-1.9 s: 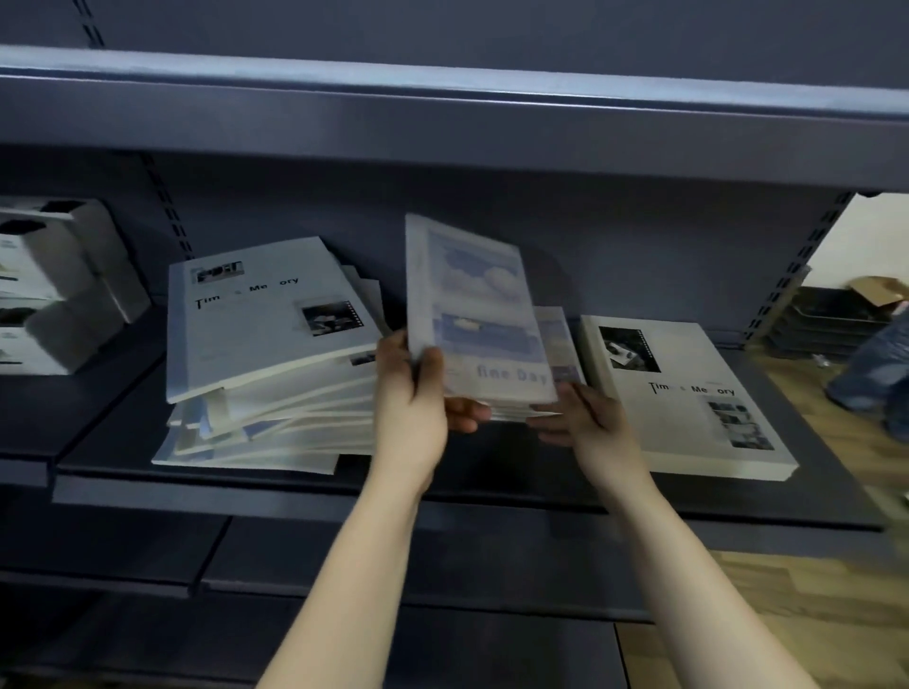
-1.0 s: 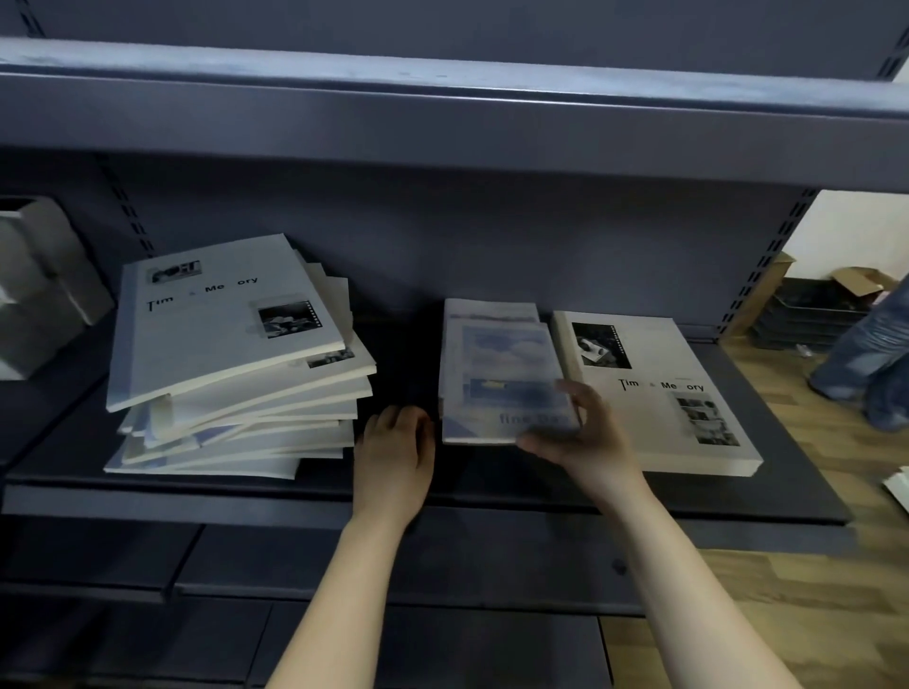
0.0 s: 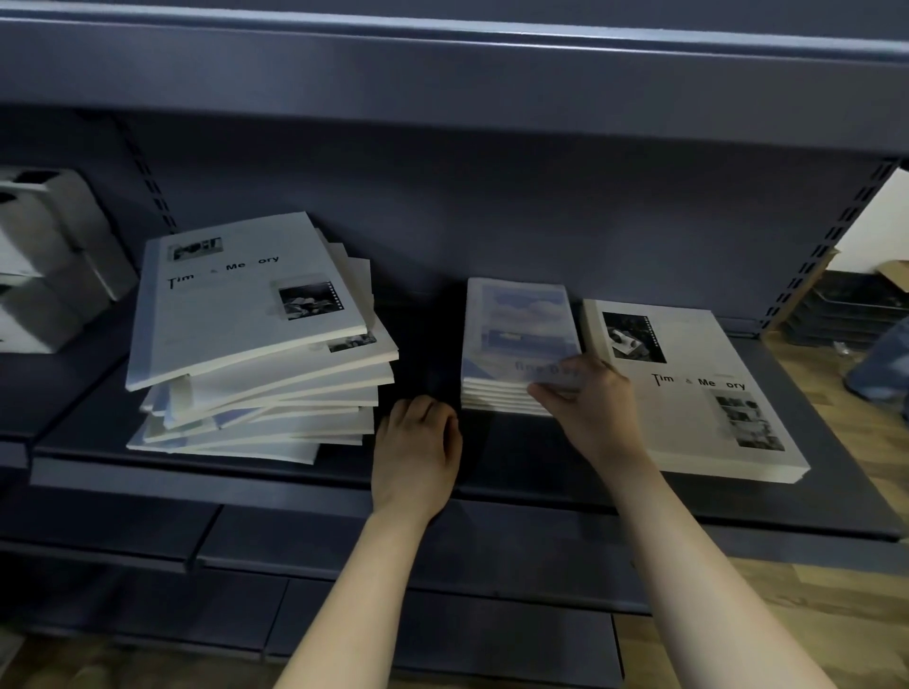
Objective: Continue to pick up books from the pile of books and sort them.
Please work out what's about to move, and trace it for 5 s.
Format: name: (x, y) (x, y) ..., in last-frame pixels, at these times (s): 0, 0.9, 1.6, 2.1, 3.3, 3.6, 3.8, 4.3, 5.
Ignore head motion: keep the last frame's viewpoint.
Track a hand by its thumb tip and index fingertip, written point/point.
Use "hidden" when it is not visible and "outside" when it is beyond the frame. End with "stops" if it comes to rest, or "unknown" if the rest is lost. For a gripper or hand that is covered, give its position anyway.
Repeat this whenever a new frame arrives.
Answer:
Time & Memory notebook with blue spine: (243, 293) (243, 293) (243, 293) (243, 286) (482, 299) (576, 326) (639, 342) (702, 380) (687, 380)
left hand: (445, 423)/(447, 425) (447, 425)/(447, 426) (348, 341)/(365, 330) (208, 321)/(173, 364) (391, 349)/(394, 339) (497, 375)/(498, 364) (546, 394)/(554, 388) (573, 431)/(572, 438) (569, 437)/(563, 444)
right hand: (532, 389)/(558, 369) (541, 391)/(557, 370) (477, 438)/(472, 427) (447, 434)/(442, 431) (593, 373)/(566, 376) (646, 398)/(648, 387) (714, 410)/(712, 394) (800, 426)/(796, 416) (736, 434)/(754, 422)

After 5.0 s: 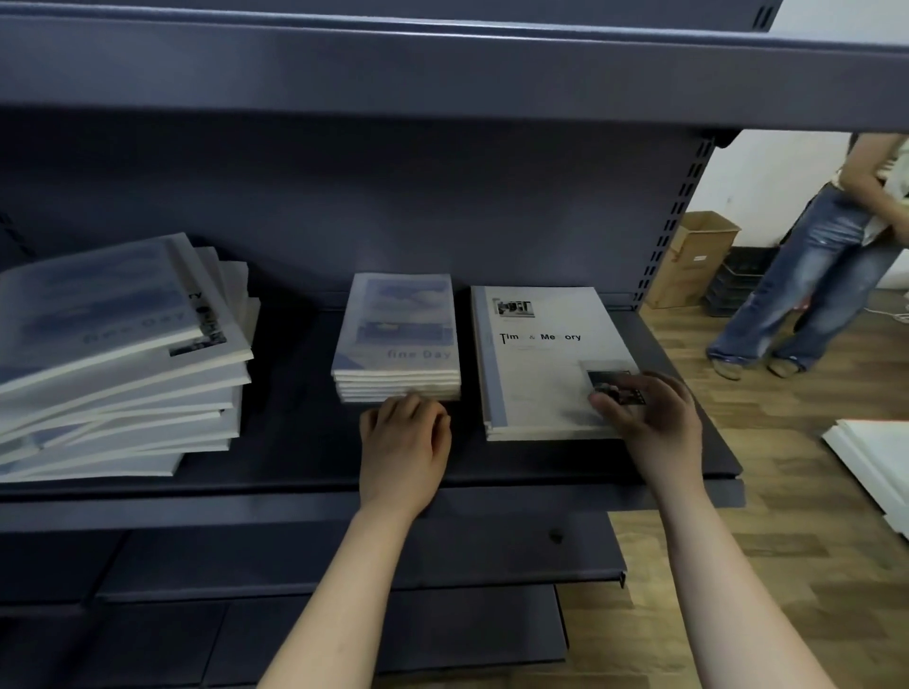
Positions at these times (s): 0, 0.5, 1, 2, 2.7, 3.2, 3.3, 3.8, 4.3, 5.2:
small blue Fine Day notebook: (88, 310) (88, 310) (88, 310) (88, 310) (88, 310) (88, 310) (88, 310) (88, 310) (89, 305) (119, 248)
left hand: (438, 419)/(438, 427) (437, 420)/(437, 427) (436, 421)/(436, 428) (435, 422)/(434, 428) (435, 427)/(434, 430) (368, 404)/(368, 410) (345, 392)/(347, 395) (130, 317)/(131, 311) (99, 322)/(35, 333) (65, 284)/(27, 260)
right hand: (591, 399)/(610, 386) (573, 427)/(595, 378) (570, 429)/(599, 389) (578, 434)/(599, 386) (609, 402)/(600, 391) (487, 403)/(482, 397) (465, 405)/(462, 396) (360, 430)/(359, 419) (346, 434)/(349, 423) (346, 424)/(345, 412)

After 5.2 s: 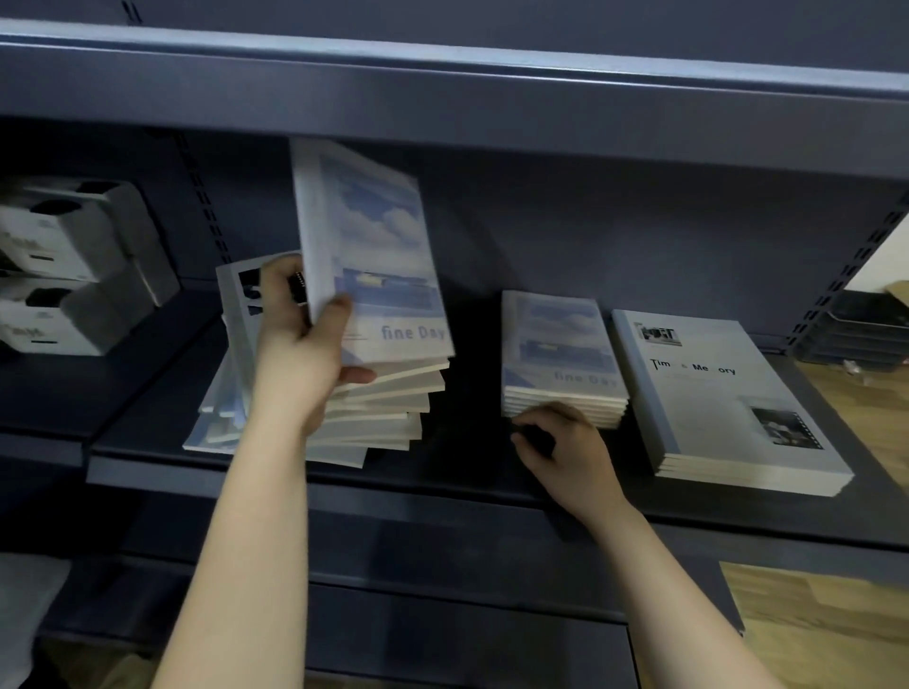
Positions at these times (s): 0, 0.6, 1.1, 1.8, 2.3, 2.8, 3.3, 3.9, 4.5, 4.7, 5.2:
small blue Fine Day notebook: (372, 259) (559, 348) (575, 378) (566, 361) (562, 342) stops
Time & Memory notebook with beige spine: (291, 324) (291, 324) (291, 324) (291, 324) (291, 324) (291, 324) (291, 324) (291, 324) (332, 320) (332, 319) (340, 301)
left hand: (342, 289)/(317, 265) (522, 365)/(509, 346) (496, 416)/(501, 409) (496, 421)/(498, 414) (497, 422)/(498, 417) (497, 421)/(499, 418) (497, 413)/(501, 399) (422, 346)/(418, 329) (336, 341)/(254, 346) (345, 344)/(247, 335) (279, 320)/(244, 294)
right hand: (516, 440)/(514, 428) (610, 386)/(603, 387) (619, 401)/(630, 388) (580, 422)/(607, 375) (574, 398)/(592, 370) (578, 393)/(590, 367) (597, 405)/(604, 383) (522, 445)/(518, 437) (506, 445)/(499, 441) stops

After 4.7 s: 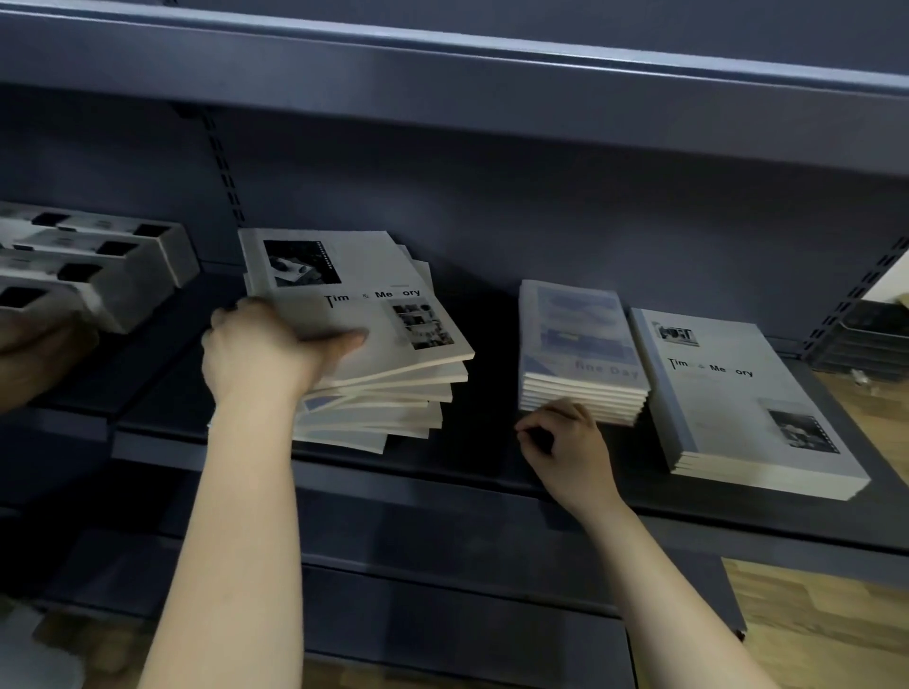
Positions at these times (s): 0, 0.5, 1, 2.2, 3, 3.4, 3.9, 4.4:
Time & Memory notebook with beige spine: (355, 305) (366, 288) (491, 298) (769, 393) (749, 407) (738, 402) (736, 390) (734, 385)
left hand: (372, 329)/(274, 317) (310, 303)/(277, 276) (436, 336)/(424, 305) (626, 443)/(628, 437) (623, 448)/(619, 442) stops
right hand: (524, 438)/(518, 433) (524, 438)/(517, 432) (596, 411)/(570, 399) (849, 443)/(854, 421) (804, 457)/(827, 445) (791, 501)/(816, 426) (779, 480)/(810, 417) (774, 470)/(808, 412)

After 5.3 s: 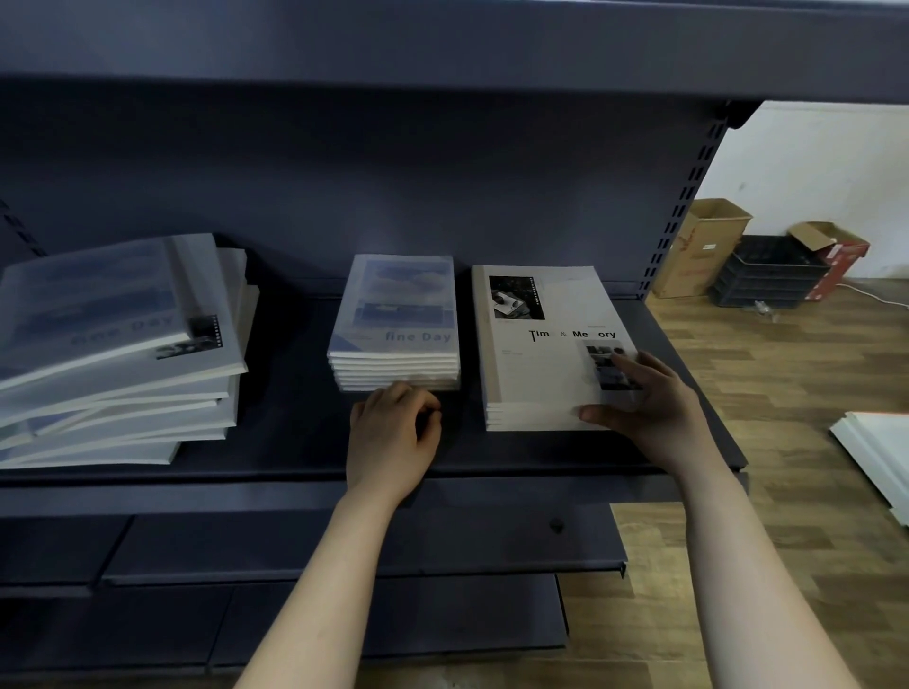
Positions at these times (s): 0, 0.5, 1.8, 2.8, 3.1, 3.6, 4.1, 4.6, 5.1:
small blue Fine Day notebook: (84, 308) (84, 308) (82, 302) (289, 279) (360, 302) (399, 326) (398, 311) (392, 300) (392, 297)
left hand: (433, 415)/(435, 412) (389, 392)/(389, 392) (86, 326)/(53, 332) (199, 296)/(208, 292) (275, 325)/(298, 326) (316, 384)/(327, 385) (320, 389)/(328, 391) stops
right hand: (577, 415)/(614, 355) (567, 380)/(560, 373) (361, 418)/(353, 411) (383, 324)/(364, 328) (419, 345)/(419, 328) (411, 371)/(445, 330) (405, 369)/(434, 330) (400, 355)/(417, 322) (401, 351)/(416, 317)

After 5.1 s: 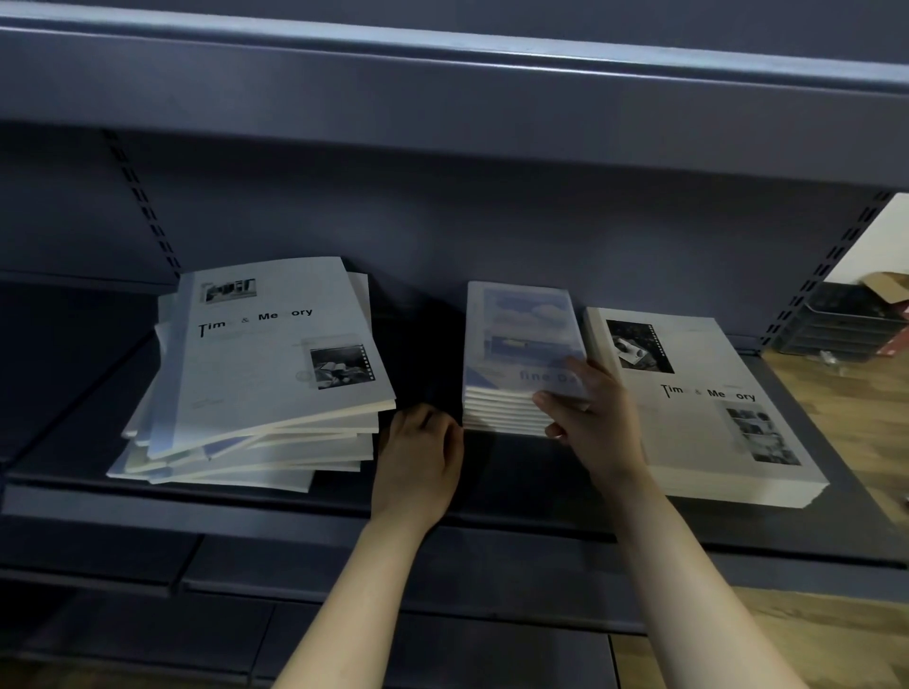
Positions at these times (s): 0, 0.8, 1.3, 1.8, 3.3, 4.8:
Time & Memory notebook with blue spine: (270, 348) (270, 348) (270, 348) (277, 340) (681, 366) (708, 397)
left hand: (453, 427)/(453, 433) (457, 389)/(462, 375) (265, 378)/(248, 357) (277, 362)/(187, 365) (570, 430)/(583, 433) (573, 459)/(578, 450)
right hand: (536, 397)/(551, 363) (529, 437)/(528, 424) (490, 460)/(484, 450) (490, 460)/(483, 452) (786, 443)/(789, 426) (736, 491)/(766, 423)

